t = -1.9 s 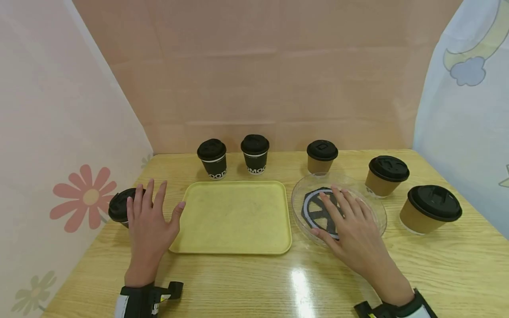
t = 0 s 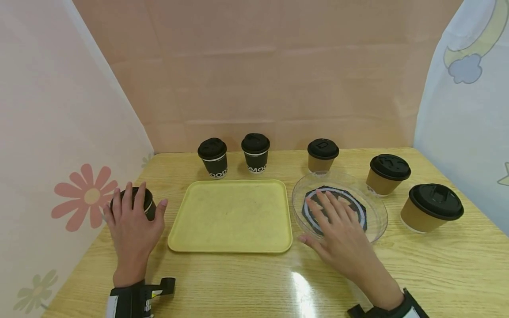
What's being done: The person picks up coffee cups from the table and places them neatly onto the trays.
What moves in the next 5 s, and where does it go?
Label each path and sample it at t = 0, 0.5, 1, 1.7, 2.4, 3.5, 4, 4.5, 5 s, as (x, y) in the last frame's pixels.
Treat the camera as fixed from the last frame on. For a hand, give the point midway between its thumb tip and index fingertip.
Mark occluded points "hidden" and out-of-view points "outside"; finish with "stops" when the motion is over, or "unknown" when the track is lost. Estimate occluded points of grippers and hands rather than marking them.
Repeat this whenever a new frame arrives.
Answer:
right hand: (307, 220) (296, 226) (286, 232) (275, 237) (274, 240) (280, 260) (285, 259) stops

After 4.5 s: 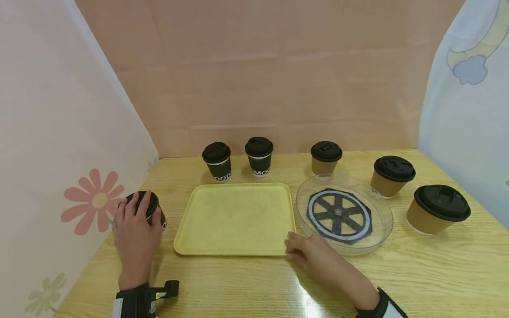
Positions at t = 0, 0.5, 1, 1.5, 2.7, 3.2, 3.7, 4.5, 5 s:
black lidded coffee cup: (145, 212) (144, 212) (145, 212) (145, 212) (146, 212) (153, 206) (159, 202) (178, 195) (185, 193)
left hand: (153, 203) (153, 204) (152, 204) (151, 205) (152, 203) (159, 198) (166, 193) (186, 187) (194, 185)

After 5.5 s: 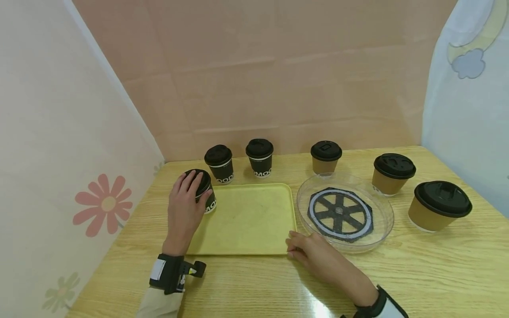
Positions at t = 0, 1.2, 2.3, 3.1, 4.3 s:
left hand: (208, 183) (215, 185) (215, 184) (218, 175) (225, 148)

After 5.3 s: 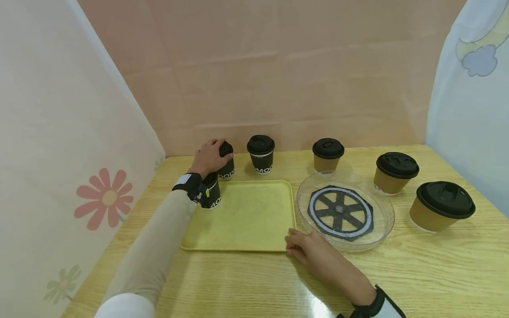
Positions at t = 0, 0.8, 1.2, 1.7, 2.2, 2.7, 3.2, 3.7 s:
black lidded coffee cup: hidden (221, 160) (222, 159) (221, 158) (222, 154) (221, 150) (223, 146) (225, 144)

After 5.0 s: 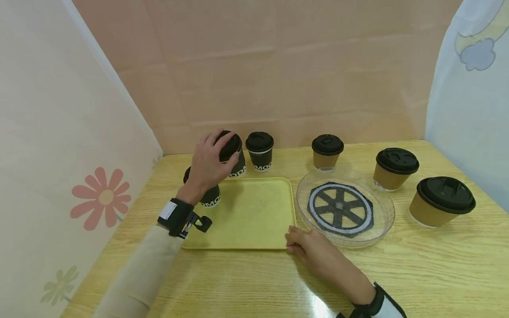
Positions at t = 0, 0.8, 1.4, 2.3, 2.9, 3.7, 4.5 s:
black lidded coffee cup: (230, 154) (234, 165) (230, 171) (232, 181) (231, 192) (234, 205) (233, 210)
left hand: (238, 142) (244, 154) (240, 160) (242, 172) (242, 185) (245, 201) (246, 206)

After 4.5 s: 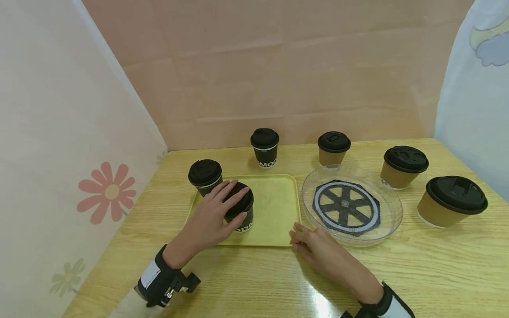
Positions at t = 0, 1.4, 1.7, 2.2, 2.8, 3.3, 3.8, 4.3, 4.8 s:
left hand: (250, 203) (208, 216) (209, 228) (215, 235) stops

